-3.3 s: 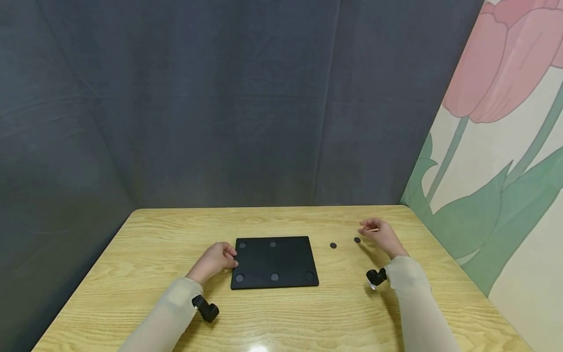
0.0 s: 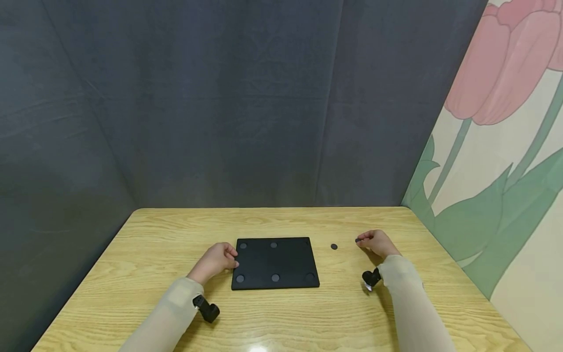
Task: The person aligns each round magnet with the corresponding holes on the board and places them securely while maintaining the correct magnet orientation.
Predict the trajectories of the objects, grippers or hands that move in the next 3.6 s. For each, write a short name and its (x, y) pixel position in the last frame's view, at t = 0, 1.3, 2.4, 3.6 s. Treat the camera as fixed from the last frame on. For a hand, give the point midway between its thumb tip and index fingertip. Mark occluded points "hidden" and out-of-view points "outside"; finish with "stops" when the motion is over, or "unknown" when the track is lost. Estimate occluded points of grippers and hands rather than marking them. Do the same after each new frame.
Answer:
round dark gray magnet: (358, 241) (350, 233) (323, 235) (310, 258)
right hand: (365, 242) (356, 236) (330, 236) (316, 260)

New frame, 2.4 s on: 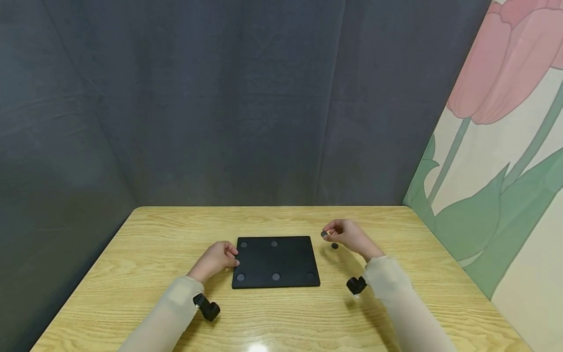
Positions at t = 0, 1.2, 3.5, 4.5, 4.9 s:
round dark gray magnet: (324, 234) (310, 257) (312, 273) stops
right hand: (331, 235) (317, 259) (318, 274) stops

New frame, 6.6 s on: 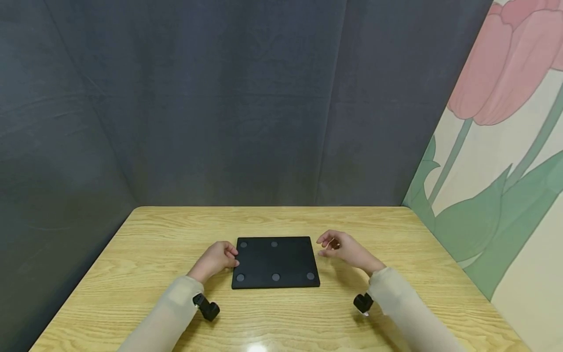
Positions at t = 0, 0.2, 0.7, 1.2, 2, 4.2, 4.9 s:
right hand: (326, 249) (328, 241) (333, 236) (338, 237) (340, 244) stops

